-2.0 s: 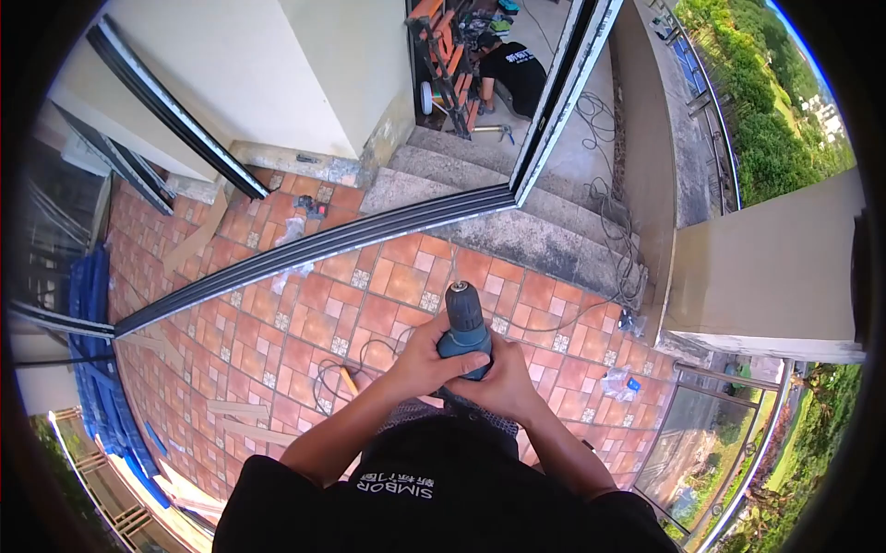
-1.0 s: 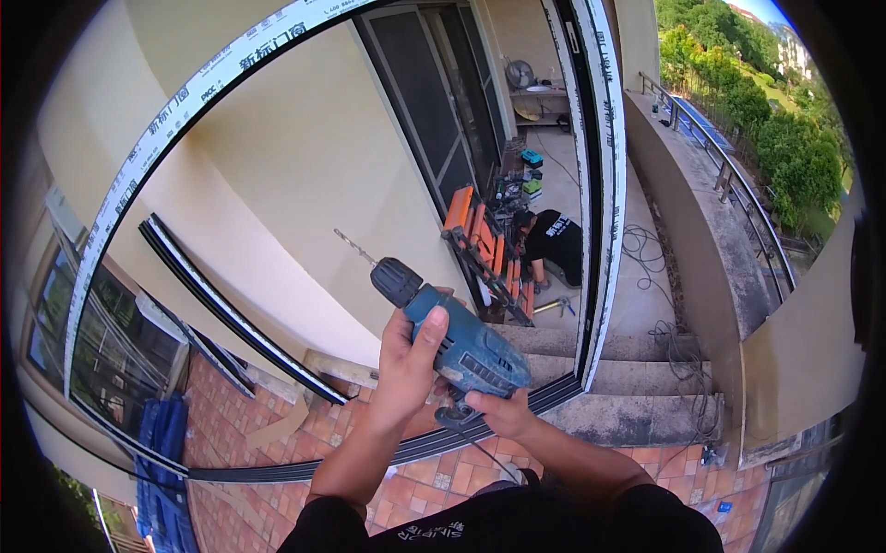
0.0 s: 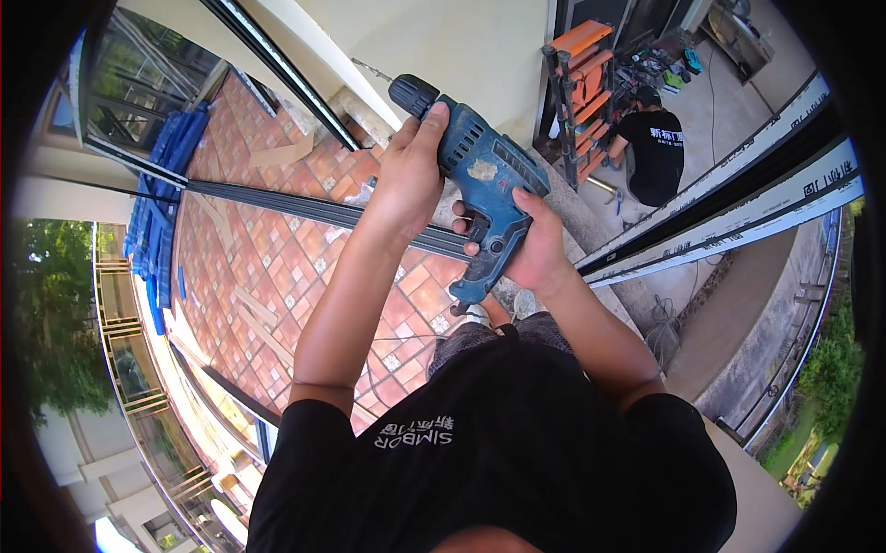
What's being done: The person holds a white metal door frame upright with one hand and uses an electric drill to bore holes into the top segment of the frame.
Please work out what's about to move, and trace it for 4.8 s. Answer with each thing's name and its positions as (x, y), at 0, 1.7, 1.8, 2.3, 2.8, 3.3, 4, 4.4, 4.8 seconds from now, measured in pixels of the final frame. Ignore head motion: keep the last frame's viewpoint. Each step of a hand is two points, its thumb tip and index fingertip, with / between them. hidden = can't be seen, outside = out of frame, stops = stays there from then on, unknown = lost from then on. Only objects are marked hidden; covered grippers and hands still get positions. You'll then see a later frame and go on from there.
blue corded electric drill: (482, 173) (468, 213) (469, 215) (462, 225) (456, 226) (460, 232) (468, 242) stops
left hand: (438, 105)/(458, 115) (419, 189)/(420, 174) (412, 188)/(419, 175) (381, 186)/(426, 183) (368, 189)/(406, 183) (376, 194)/(410, 191) (396, 209)/(423, 200) (401, 212)/(426, 202) (411, 208)/(433, 201)
right hand: (521, 186)/(471, 180) (497, 248)/(476, 248) (498, 248)/(476, 249) (501, 256)/(474, 256) (476, 272)/(468, 256) (467, 277)/(473, 255) (496, 288)/(477, 273) stops

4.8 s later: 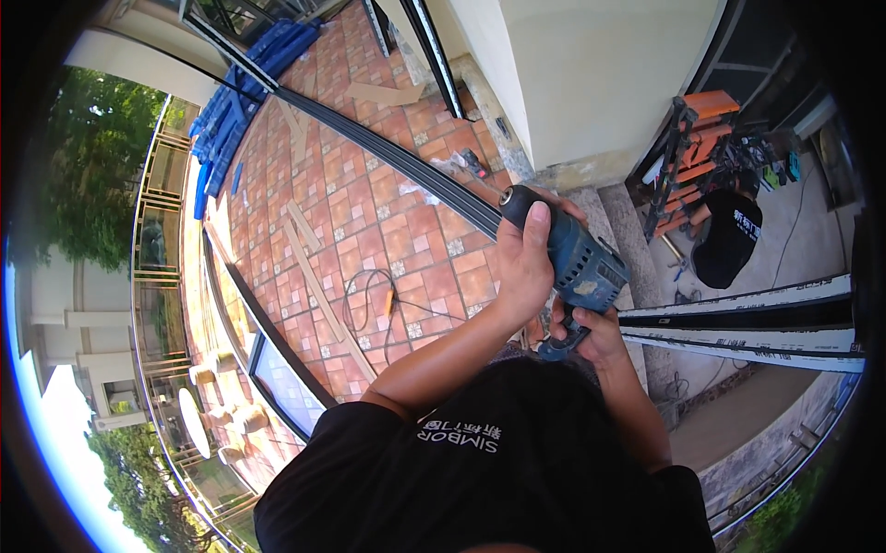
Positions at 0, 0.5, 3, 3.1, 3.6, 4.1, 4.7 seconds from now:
blue corded electric drill: (576, 259) (582, 261) (788, 135) (791, 123) hidden hidden hidden
right hand: (577, 311)/(562, 285) (579, 309)/(564, 283) (756, 162)/(751, 107) (754, 151)/(756, 106) unknown

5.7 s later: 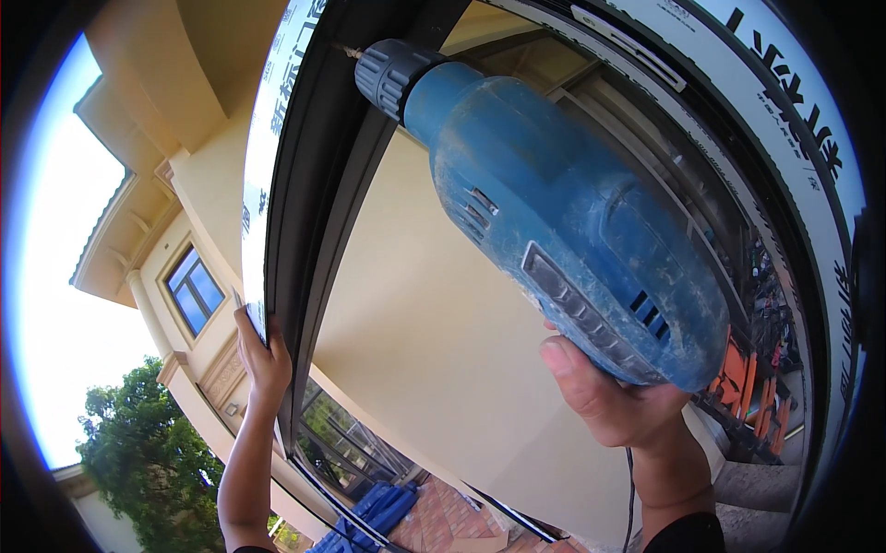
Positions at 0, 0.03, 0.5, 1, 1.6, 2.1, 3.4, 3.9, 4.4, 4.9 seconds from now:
blue corded electric drill: (554, 214) (555, 214) (567, 219) (567, 218) (569, 214) (567, 216) (572, 209) (566, 206) (569, 201) (555, 157)
left hand: (269, 319)/(255, 309) (268, 320)/(254, 309) (267, 319)/(256, 312) (268, 318)/(254, 306) (297, 271)/(264, 250) (296, 263)/(266, 254) (293, 255)/(271, 256) stops
right hand: (567, 345)/(580, 277) (567, 347)/(581, 279) (562, 364)/(573, 298) (553, 375)/(565, 306) (568, 335)/(581, 269) (569, 334)/(579, 272) (562, 332)/(605, 229) (551, 312)/(598, 186) (561, 318)/(608, 195) (563, 285)/(604, 153)

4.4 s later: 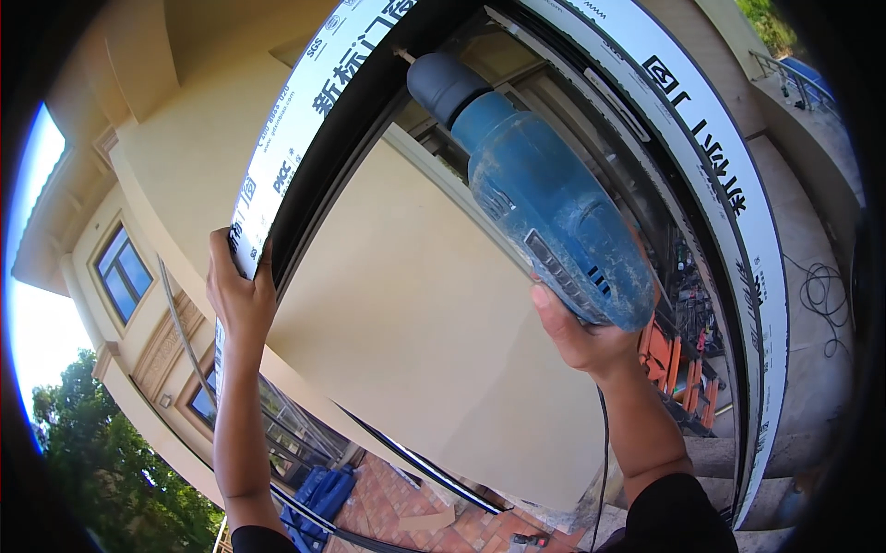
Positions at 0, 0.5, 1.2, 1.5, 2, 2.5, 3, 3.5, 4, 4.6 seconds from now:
blue corded electric drill: (545, 205) (545, 171) (537, 189) (532, 192) (529, 192) (539, 186) (535, 194) (542, 190) (540, 190) (531, 188)
right hand: (534, 296)/(576, 203) (541, 270)/(583, 174) (525, 293)/(561, 206) (520, 290)/(564, 193) (522, 294)/(561, 206) (536, 294)/(577, 190) (526, 298)/(562, 209) (533, 295)/(567, 206) (527, 295)/(565, 201) (516, 285)/(554, 206)

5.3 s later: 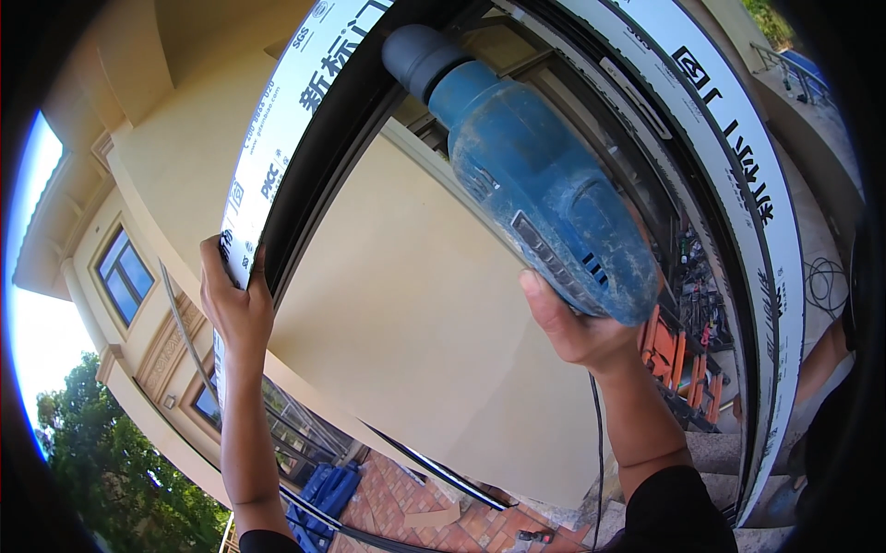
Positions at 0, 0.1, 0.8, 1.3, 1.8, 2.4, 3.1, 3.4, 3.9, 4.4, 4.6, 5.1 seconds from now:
blue corded electric drill: (539, 187) (539, 185) (538, 185) (537, 185) (540, 185) (540, 181) (541, 179) (541, 180) (539, 180) (550, 183) (553, 182) (588, 211)
left hand: (252, 246)/(231, 244) (252, 246)/(231, 243) (252, 246)/(231, 243) (251, 245)/(231, 243) (251, 245)/(231, 244) (253, 245)/(232, 243) (252, 245)/(230, 243) (254, 244)/(232, 243) (254, 243)/(231, 243) (260, 244)/(236, 244) (260, 248)/(237, 244) (269, 258)/(246, 238)
right hand: (529, 284)/(573, 185) (530, 282)/(575, 182) (528, 281)/(579, 172) (530, 276)/(583, 167) (534, 277)/(586, 168) (533, 272)/(585, 168) (533, 277)/(584, 171) (536, 272)/(585, 168) (532, 272)/(578, 171) (536, 278)/(577, 184) (535, 279)/(571, 193) (573, 290)/(576, 237)

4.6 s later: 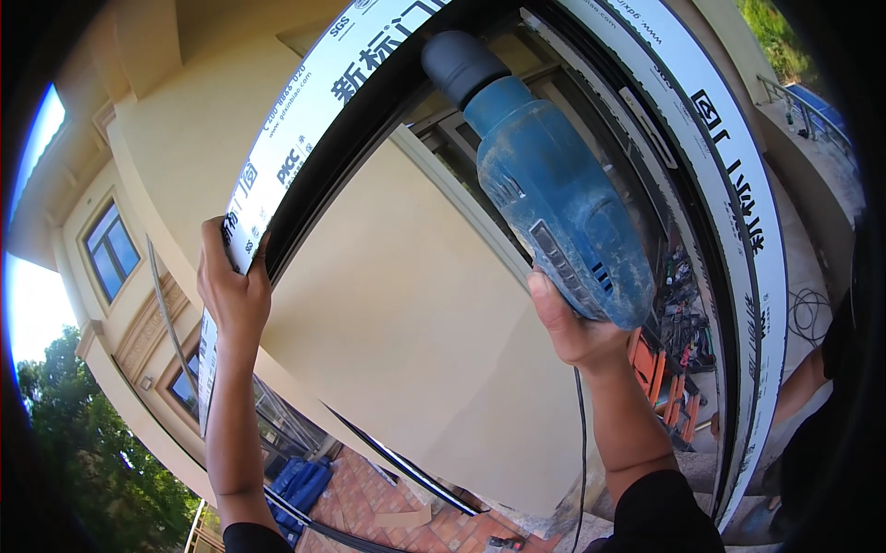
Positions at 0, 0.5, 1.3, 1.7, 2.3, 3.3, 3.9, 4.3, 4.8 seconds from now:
blue corded electric drill: (554, 198) (585, 229) (583, 222) (579, 221) stops
left hand: (255, 237)/(232, 230) (263, 247)/(242, 225) (271, 245)/(245, 217) (376, 105)/(322, 121) (312, 85)/(317, 120) stops
right hand: (528, 290)/(570, 210) (565, 303)/(572, 253) (577, 284)/(565, 247) (567, 292)/(560, 251) (561, 295)/(565, 250) (553, 297)/(555, 263) (551, 297)/(556, 261) (546, 294)/(547, 267) (548, 293)/(550, 259)

